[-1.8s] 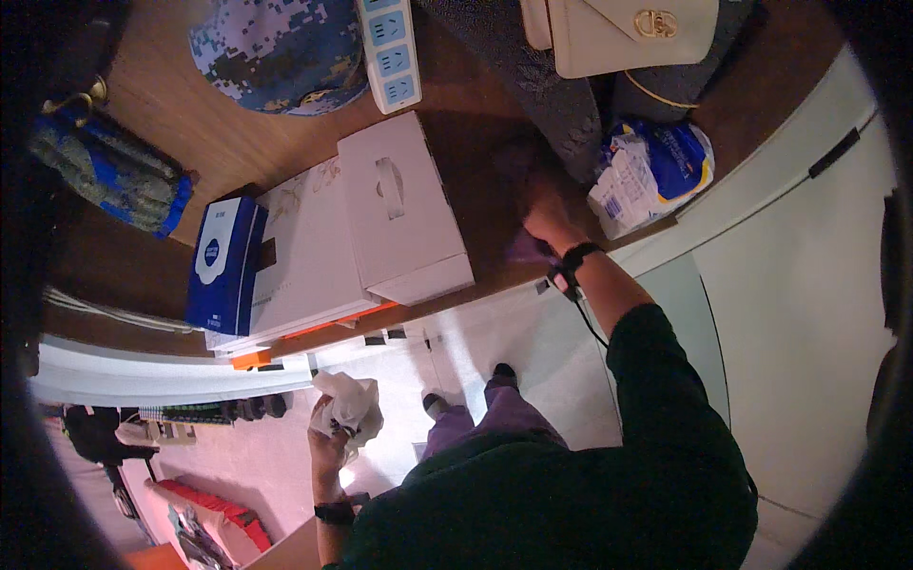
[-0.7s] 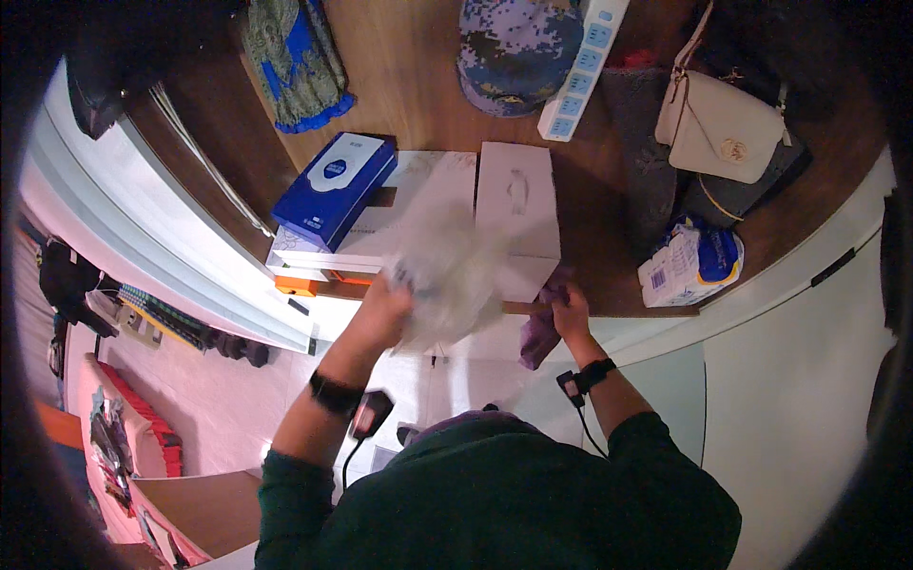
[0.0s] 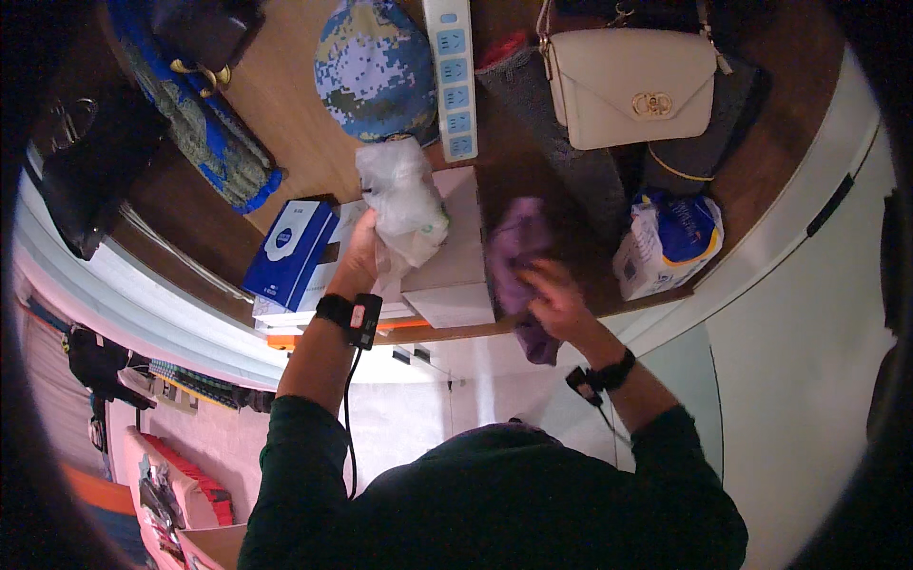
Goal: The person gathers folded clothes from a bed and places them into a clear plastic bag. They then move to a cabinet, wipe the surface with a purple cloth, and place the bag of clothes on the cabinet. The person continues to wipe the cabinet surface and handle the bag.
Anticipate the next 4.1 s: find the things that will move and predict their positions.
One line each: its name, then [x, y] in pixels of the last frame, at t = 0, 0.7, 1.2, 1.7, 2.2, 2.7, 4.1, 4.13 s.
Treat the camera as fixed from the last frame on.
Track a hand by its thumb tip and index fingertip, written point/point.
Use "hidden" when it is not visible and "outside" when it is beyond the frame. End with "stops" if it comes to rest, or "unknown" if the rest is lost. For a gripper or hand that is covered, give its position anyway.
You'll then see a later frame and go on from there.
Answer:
translucent white plastic bag: [402, 202] [393, 218] [417, 205] [408, 245] [431, 239] [599, 205] [535, 219] [522, 216]
purple cloth: [519, 264] [431, 180] [500, 228] [544, 329] [517, 392] [538, 394] [589, 395] [579, 395]
white cardboard box with handle: [451, 254] [451, 254] [451, 254] [468, 279] [481, 297] [571, 264] [543, 298] [529, 299]
left hand: [384, 197]/[408, 194] [372, 206]/[399, 203] [394, 197]/[416, 192] [386, 241]/[419, 234] [407, 237]/[440, 235] [575, 216]/[595, 207] [502, 230]/[537, 225] [491, 229]/[526, 224]
right hand: [531, 302]/[516, 281] [439, 196]/[430, 193] [493, 239]/[489, 218] [527, 284]/[528, 262] [515, 362]/[513, 345] [551, 368]/[543, 356] [586, 364]/[592, 339] [576, 364]/[581, 336]

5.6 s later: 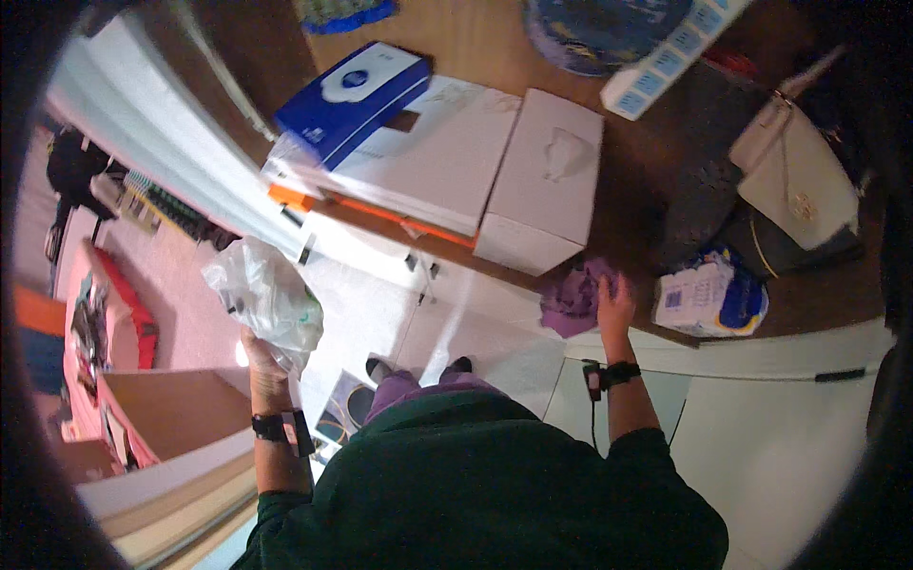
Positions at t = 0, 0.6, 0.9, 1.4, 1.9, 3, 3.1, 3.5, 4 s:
translucent white plastic bag: [267, 296] [239, 335] [209, 367] [203, 388] [189, 396] [200, 322] [199, 322] [187, 341] [187, 363]
purple cloth: [575, 298] [447, 272] [310, 213] [307, 200] [320, 205] [346, 267] [316, 239] [256, 12] [276, 39]
left hand: [249, 316]/[273, 293] [223, 354]/[237, 333] [200, 385]/[214, 363] [197, 405]/[206, 382] [183, 413]/[188, 389] [191, 340]/[203, 318] [190, 341]/[203, 318] [180, 360]/[186, 332] [181, 384]/[184, 355]
right hand: [602, 279]/[615, 271] [460, 270]/[444, 254] [329, 223]/[309, 211] [331, 206]/[313, 197] [352, 222]/[336, 207] [350, 249]/[331, 229] [329, 214]/[308, 188] outside [243, 72]/[261, 37]

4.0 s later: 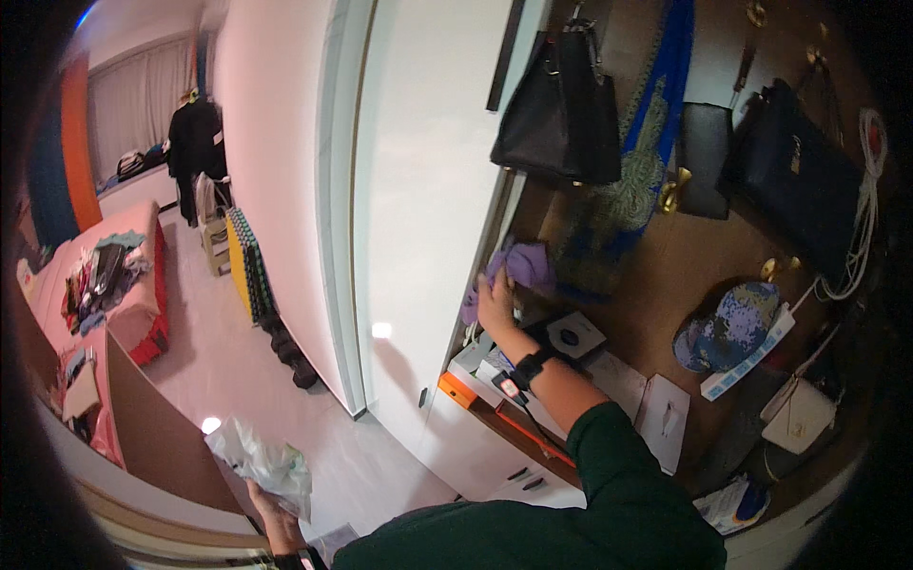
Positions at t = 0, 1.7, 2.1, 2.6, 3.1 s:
translucent white plastic bag: [262, 460] [234, 504] outside hidden hidden
purple cloth: [515, 271] [344, 412] [312, 446] [237, 544] hidden
left hand: [245, 472]/[261, 450] [236, 526]/[235, 510] outside unknown
right hand: [479, 278]/[500, 257] [333, 382]/[328, 395] [293, 424]/[289, 432] [211, 525]/[216, 538] unknown

